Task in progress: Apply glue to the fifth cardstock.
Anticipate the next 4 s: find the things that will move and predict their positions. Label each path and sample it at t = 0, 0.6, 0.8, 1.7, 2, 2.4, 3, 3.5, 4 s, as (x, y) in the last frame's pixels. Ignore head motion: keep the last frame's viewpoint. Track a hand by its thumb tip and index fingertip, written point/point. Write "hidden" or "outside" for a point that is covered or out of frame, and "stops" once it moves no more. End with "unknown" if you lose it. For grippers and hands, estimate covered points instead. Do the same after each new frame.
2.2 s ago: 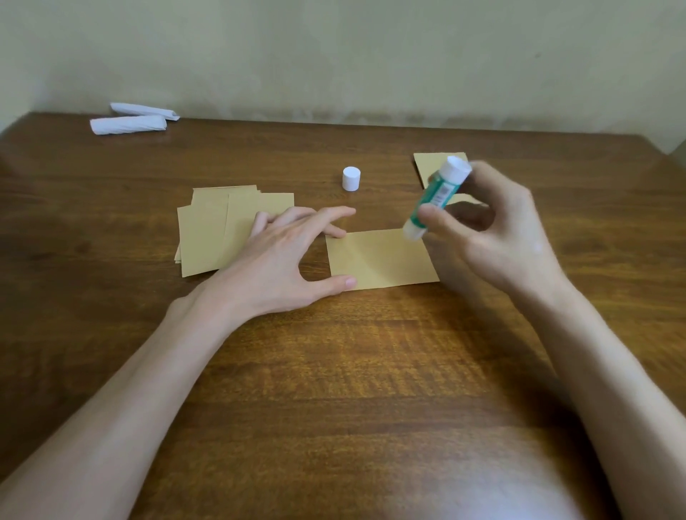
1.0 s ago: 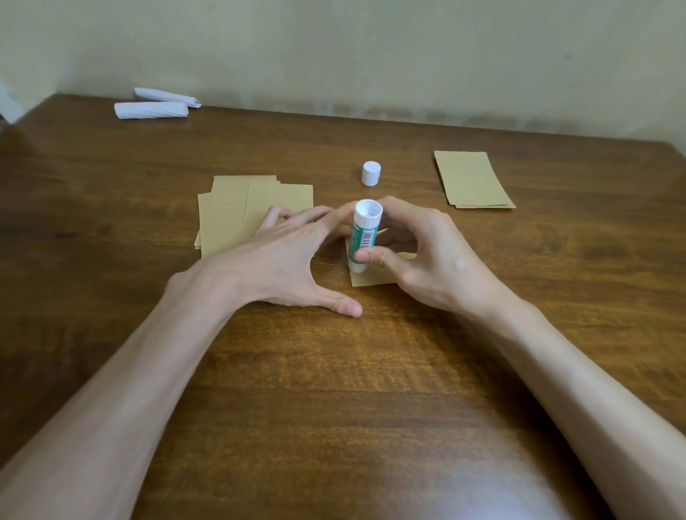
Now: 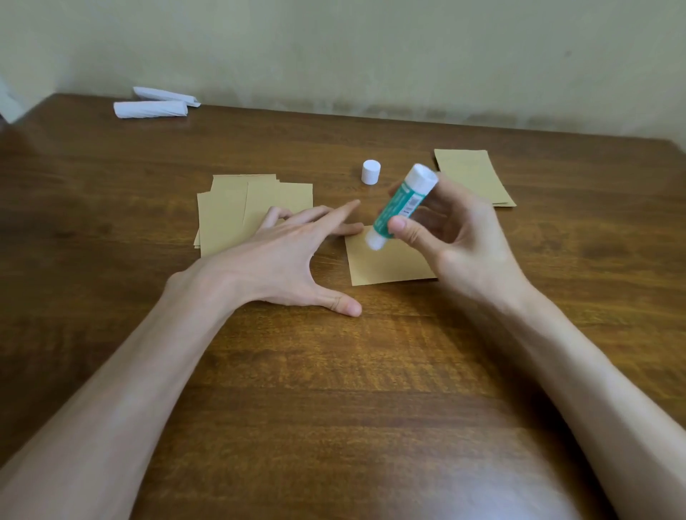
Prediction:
green and white glue stick: (402, 207) (368, 233) (368, 240) (366, 245) (364, 251) (394, 223) (393, 223) (389, 230) (394, 245)
left hand: (362, 311)/(364, 197) (361, 312)/(360, 200) (362, 312)/(360, 200) (363, 311)/(363, 196) (363, 310)/(363, 195) (366, 301)/(365, 199) (357, 229)/(368, 199) (368, 256)/(369, 194) (367, 256)/(368, 197)
right hand: (389, 225)/(390, 199) (357, 250)/(364, 225) (369, 256)/(362, 231) (365, 261)/(358, 234) (360, 269)/(356, 239) (389, 240)/(389, 218) (384, 239)/(382, 215) (382, 246)/(379, 222) (389, 263)/(384, 237)

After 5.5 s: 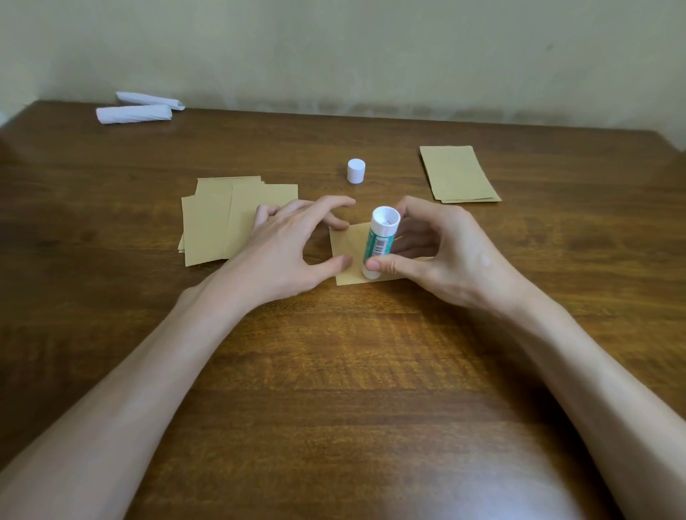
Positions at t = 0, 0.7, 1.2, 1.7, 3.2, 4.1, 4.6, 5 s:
green and white glue stick: (379, 242) (386, 224) (379, 224) (383, 228) (400, 252) (386, 235) (391, 246) (396, 254)
left hand: (350, 256)/(352, 198) (348, 254)/(352, 186) (347, 260)/(361, 243) (342, 255)/(363, 245) (352, 269)/(364, 248) (360, 269)/(369, 249) (360, 270)/(369, 253) (361, 269)/(372, 255)
right hand: (371, 266)/(384, 239) (376, 240)/(383, 219) (368, 242)/(376, 218) (377, 243)/(378, 228) (401, 273)/(398, 253) (380, 254)/(383, 236) (385, 266)/(388, 247) (397, 275)/(398, 259)

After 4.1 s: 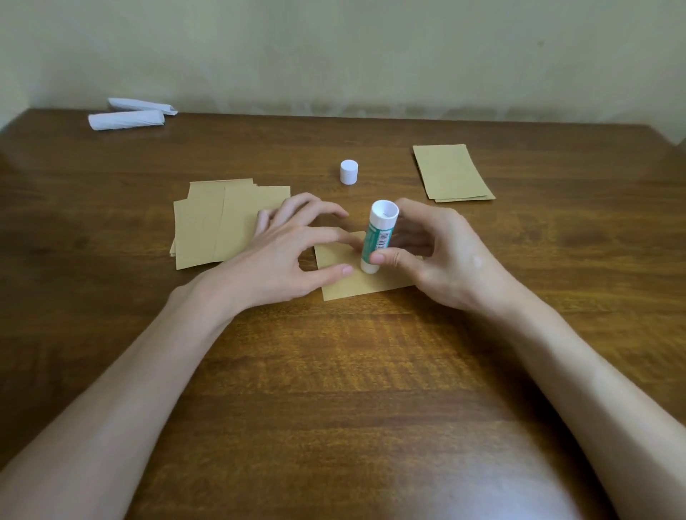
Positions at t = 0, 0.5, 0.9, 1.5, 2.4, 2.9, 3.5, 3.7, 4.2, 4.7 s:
green and white glue stick: (378, 236) (383, 246) (388, 255) (367, 237) (343, 239) (340, 246) (404, 210) (389, 222) (382, 229) (386, 239)
left hand: (353, 270)/(362, 249) (353, 271)/(362, 254) (354, 270)/(365, 256) (345, 246)/(358, 246) (334, 252)/(347, 248) (334, 253)/(340, 259) (337, 251)/(360, 242) stops
right hand: (373, 254)/(375, 236) (378, 266)/(381, 247) (390, 275)/(391, 259) (361, 256)/(355, 234) (335, 258)/(338, 231) (342, 262)/(337, 241) (395, 227)/(397, 209) (377, 240)/(386, 220) (381, 245)/(377, 233) (389, 258)/(377, 247)

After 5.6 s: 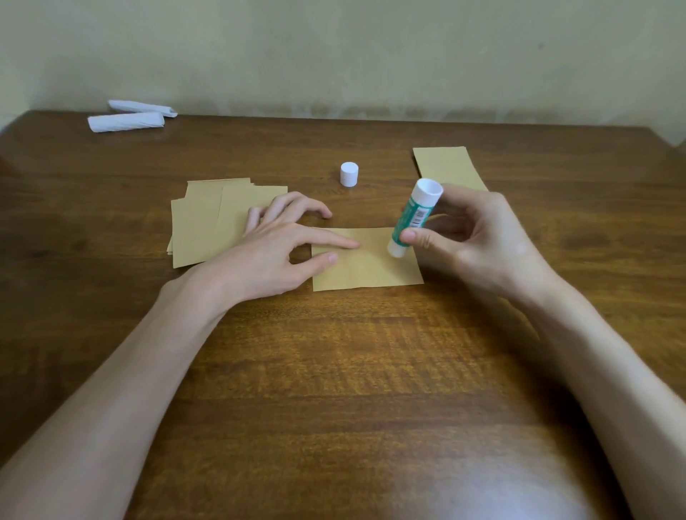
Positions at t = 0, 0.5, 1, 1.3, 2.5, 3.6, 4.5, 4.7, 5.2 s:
green and white glue stick: (414, 218) (395, 231) (397, 239) (399, 246) (371, 235) (412, 222) (443, 185) (403, 211) (409, 210)
right hand: (404, 236)/(407, 219) (396, 247)/(389, 238) (399, 258)/(390, 244) (406, 261)/(390, 250) (365, 252)/(367, 238) (403, 239)/(410, 225) (433, 200)/(434, 176) (398, 224)/(405, 196) (397, 225)/(414, 205)

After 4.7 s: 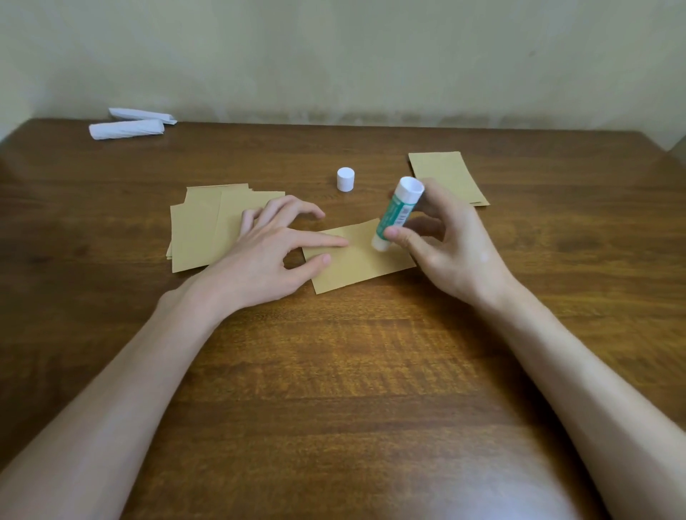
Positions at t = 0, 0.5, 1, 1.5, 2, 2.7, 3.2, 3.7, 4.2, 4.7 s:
green and white glue stick: (397, 214) (403, 214) (406, 212) (403, 226) (418, 223) (401, 232) (416, 231) (397, 237) (407, 236) (415, 231)
right hand: (392, 227)/(399, 200) (392, 229)/(408, 209) (398, 224)/(408, 205) (393, 243)/(405, 224) (408, 238)/(418, 218) (395, 248)/(404, 227) (409, 248)/(418, 227) (391, 253)/(395, 227) (400, 254)/(406, 232) (403, 249)/(415, 225)

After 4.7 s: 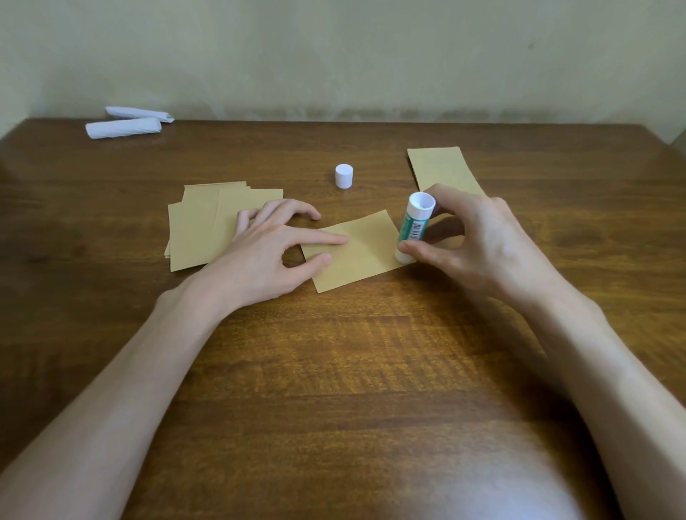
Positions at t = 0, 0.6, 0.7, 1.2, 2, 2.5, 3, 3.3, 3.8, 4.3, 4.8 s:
green and white glue stick: (414, 227) (421, 230) (426, 226) (441, 191) (357, 215) (361, 182) (318, 208) (322, 207) (352, 174) (344, 223) (321, 246)
left hand: (330, 255)/(348, 238) (336, 259)/(345, 221) (336, 258)/(334, 218) (322, 229)/(327, 243) (329, 275)/(330, 236) (329, 276)/(324, 222) (330, 273)/(309, 212) (331, 275)/(311, 219) (329, 276)/(314, 215) (327, 278)/(319, 243) (322, 295)/(320, 231)
right hand: (402, 245)/(414, 221) (408, 245)/(414, 223) (411, 241)/(420, 222) (425, 197)/(434, 181) (341, 233)/(357, 204) (349, 199)/(359, 163) (306, 231)/(321, 195) (325, 224)/(323, 203) (339, 194)/(349, 167) (334, 241)/(339, 216) (310, 276)/(326, 242)

